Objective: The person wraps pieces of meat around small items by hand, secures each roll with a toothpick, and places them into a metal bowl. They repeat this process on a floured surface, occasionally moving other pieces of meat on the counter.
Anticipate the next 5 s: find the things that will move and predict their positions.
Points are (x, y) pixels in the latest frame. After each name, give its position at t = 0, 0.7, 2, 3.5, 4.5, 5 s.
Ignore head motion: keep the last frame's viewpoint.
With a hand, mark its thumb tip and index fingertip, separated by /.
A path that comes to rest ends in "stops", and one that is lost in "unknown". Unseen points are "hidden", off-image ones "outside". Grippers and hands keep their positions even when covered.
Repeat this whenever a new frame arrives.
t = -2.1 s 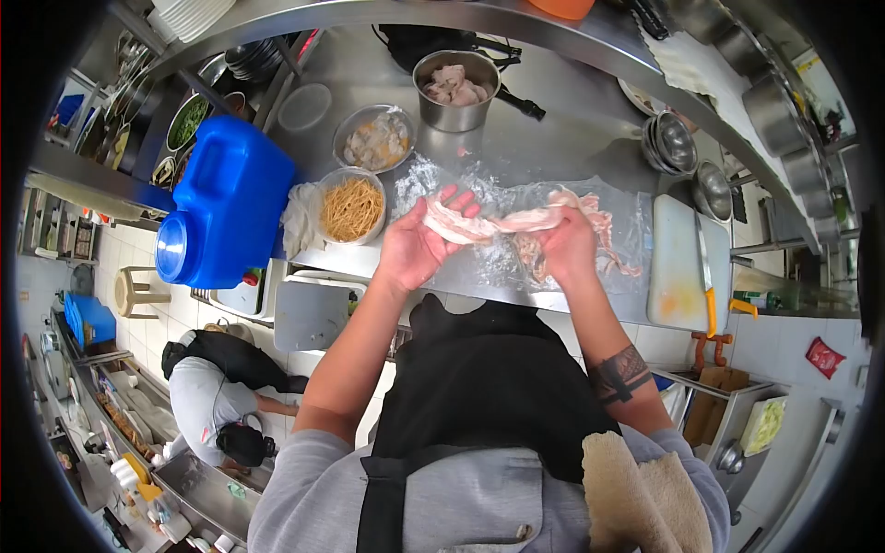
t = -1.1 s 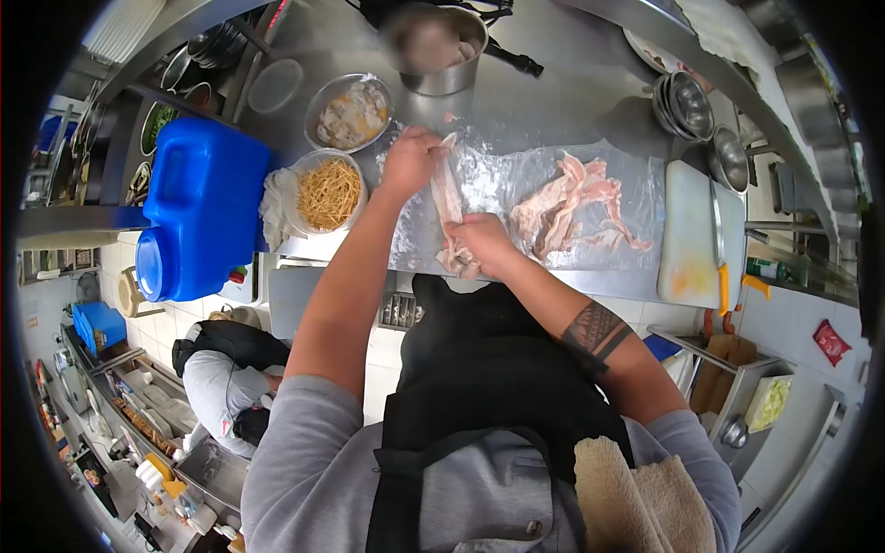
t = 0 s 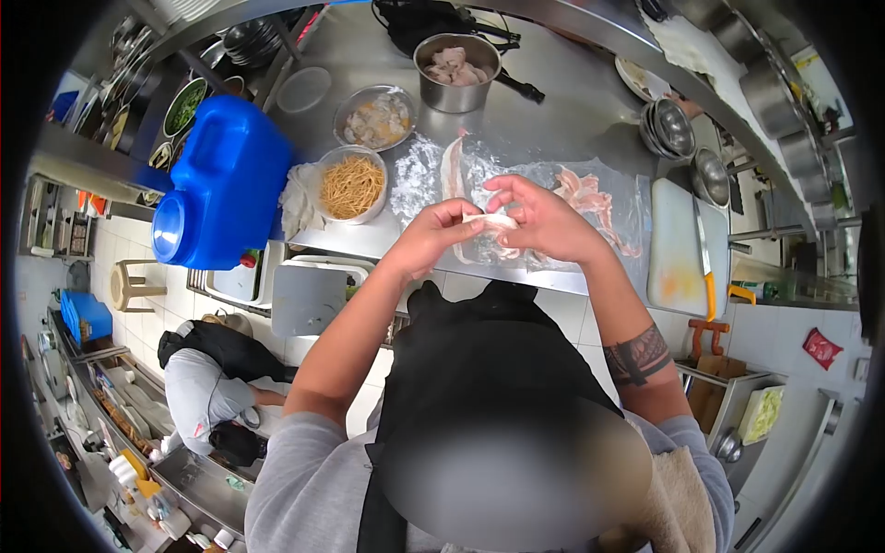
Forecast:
streaky pink meat strip: (492, 223) (453, 234) (454, 186) (427, 221) (450, 177) (449, 181)
left hand: (479, 219)/(487, 214) (439, 204)/(443, 193) (459, 133)/(467, 126) (404, 278)/(400, 276) (451, 231)/(460, 214) (450, 241)/(459, 222)
right hand: (501, 235)/(484, 196) (459, 239)/(461, 239) (466, 244)/(463, 238) (410, 114)/(402, 108) (467, 244)/(470, 228) (465, 241)/(467, 233)

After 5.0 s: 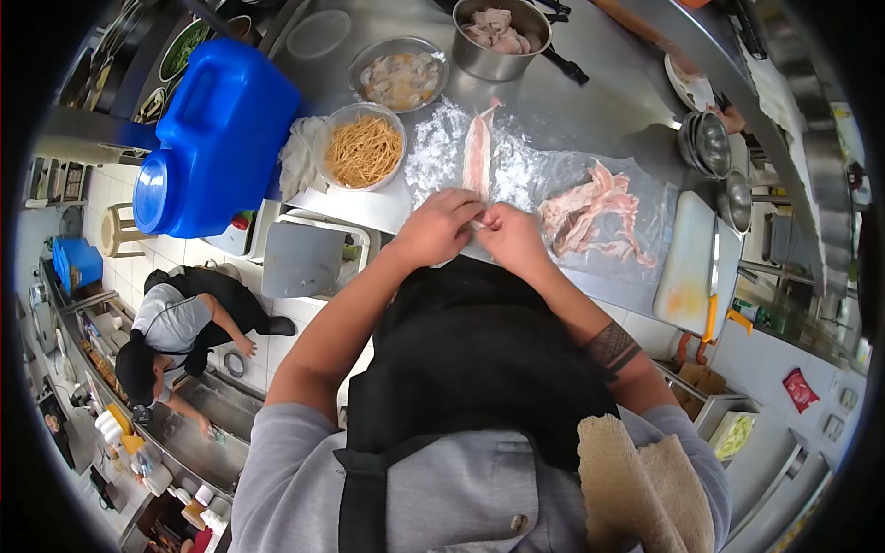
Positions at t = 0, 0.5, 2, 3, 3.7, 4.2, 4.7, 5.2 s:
streaky pink meat strip: (477, 160) (480, 160) (481, 159) (483, 153) (485, 142) (489, 128) (482, 124) (443, 158)
small raw shrimp: (480, 224) (485, 197) hidden hidden hidden hidden hidden hidden
left hand: (467, 226)/(481, 208) (475, 202)/(478, 191) (464, 185)/(456, 171) (462, 176)/(470, 157) (469, 144)/(465, 129) (484, 127)/(479, 121) (486, 132)/(488, 115) (448, 154)/(461, 154)
right hand: (483, 227)/(486, 218) (497, 204)/(499, 194) (490, 181)/(499, 173) (495, 174)/(499, 158) (498, 144)/(502, 140) (491, 127)/(491, 122) (494, 120)/(493, 124) (458, 151)/(453, 136)

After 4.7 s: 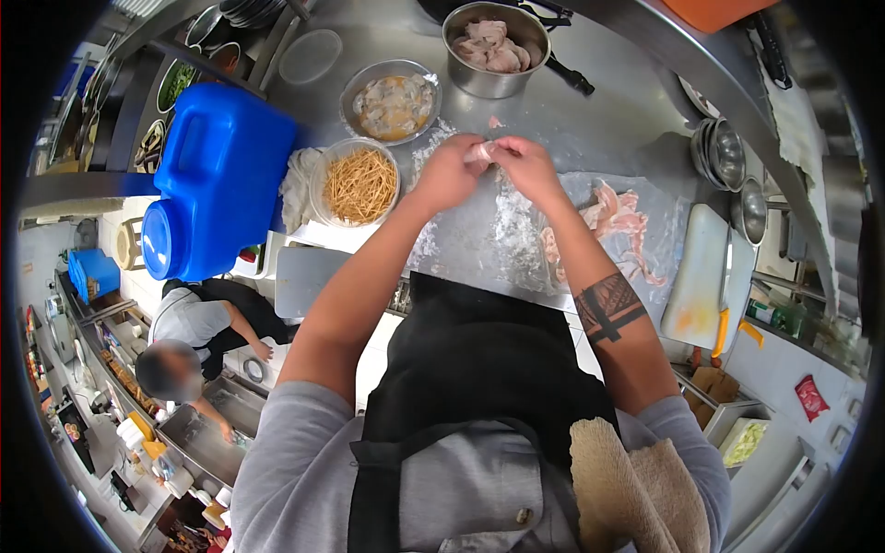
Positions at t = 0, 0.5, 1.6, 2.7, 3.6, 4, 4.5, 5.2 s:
streaky pink meat strip: (478, 153) (439, 200) (318, 333) (347, 275) (351, 256) (352, 262) (363, 257) (487, 108)
wooden toothpick: hidden hidden hidden (405, 230) (370, 267) (376, 266) (380, 259) hidden
left hand: (484, 160)/(486, 141) (439, 197)/(454, 193) (328, 334)/(323, 328) (329, 267)/(351, 251) (326, 249)/(353, 229) (327, 252)/(355, 233) (341, 250)/(369, 231) (370, 258)/(368, 227)
right hand: (492, 146)/(492, 148) (450, 192)/(445, 175) (368, 171)/(373, 165) (400, 230)/(404, 229) (388, 271)/(392, 268) (387, 269)/(393, 264) (383, 267)/(387, 266) (511, 113)/(503, 115)

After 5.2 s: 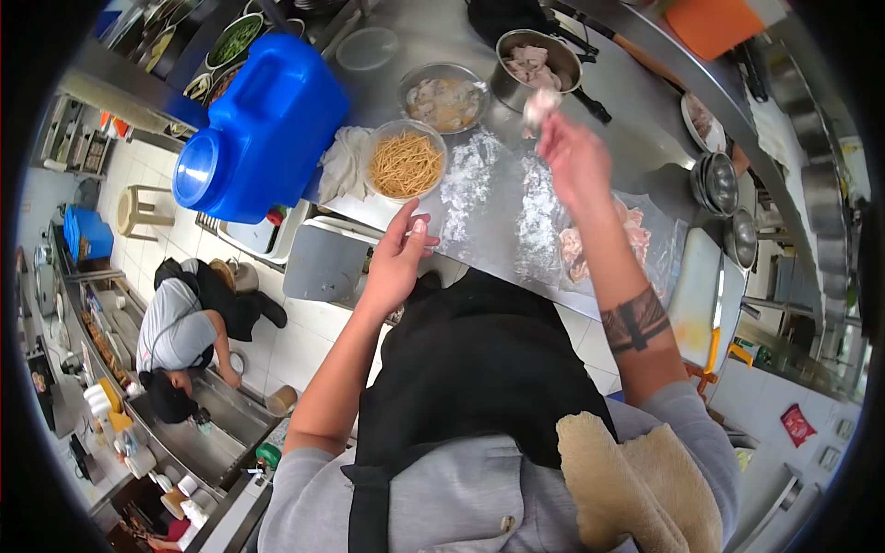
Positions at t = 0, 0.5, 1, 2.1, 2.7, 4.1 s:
streaky pink meat strip: hidden (601, 250) (601, 250) (620, 247) (626, 259) (541, 239)
left hand: (420, 219)/(416, 196) (420, 239)/(423, 224) (531, 277)/(532, 261) (599, 275)/(614, 263) (590, 288)/(607, 287) (539, 199)/(539, 203)
right hand: (559, 113)/(552, 114) (540, 220)/(535, 218) (589, 286)/(591, 283) (619, 265)/(612, 262) (631, 256)/(630, 249) (537, 254)/(543, 250)

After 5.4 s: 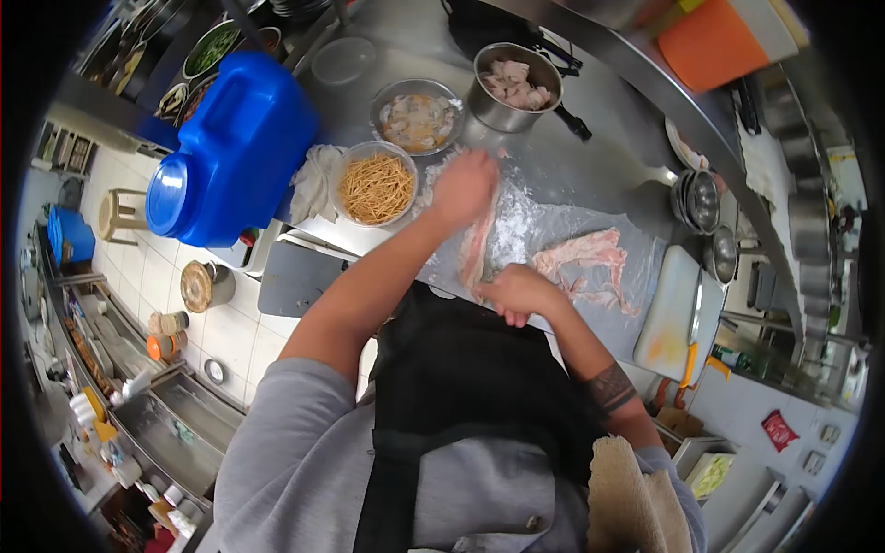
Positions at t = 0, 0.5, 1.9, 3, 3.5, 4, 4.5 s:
streaky pink meat strip: (477, 242) (476, 220) (484, 218) stops
small raw shrimp: hidden (416, 113) (474, 263) (481, 251) hidden hidden hidden
left hand: (491, 179)/(487, 170) (460, 283)/(471, 264) (462, 282)/(475, 277) (477, 267)/(476, 245) (473, 264)/(481, 250) (471, 258)/(482, 243) (478, 240)/(465, 226)
right hand: (478, 285)/(503, 308) (425, 112)/(415, 102) (484, 262)/(484, 258) (486, 246)/(489, 241) (486, 260)/(486, 254) (479, 270)/(480, 250) (482, 245)/(489, 243)

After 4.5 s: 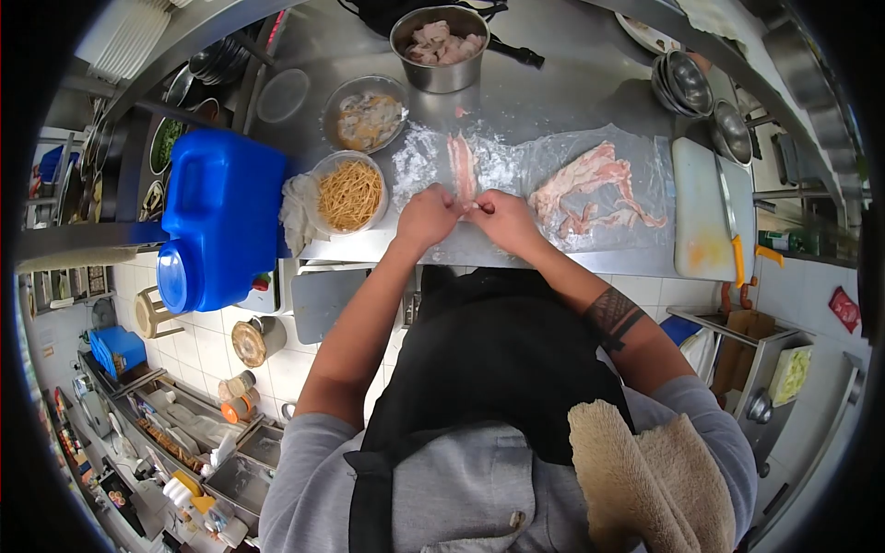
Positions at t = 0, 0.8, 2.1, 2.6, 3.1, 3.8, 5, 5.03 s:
streaky pink meat strip: (463, 180) (463, 177) (467, 165) (470, 142) (469, 170) (404, 250) (415, 213) (414, 213)
left hand: (463, 204)/(447, 196) (468, 186)/(458, 184) (461, 179)/(463, 159) (466, 155)/(462, 135) (457, 149)/(467, 157) (422, 248)/(410, 227) (384, 193)/(395, 192) (384, 193)/(395, 192)
right hand: (468, 208)/(476, 203) (475, 190)/(475, 182) (474, 176)/(469, 160) (469, 139)/(471, 135) (473, 157)/(467, 151) (365, 174)/(359, 171) (448, 228)/(448, 228) (449, 228)/(449, 228)

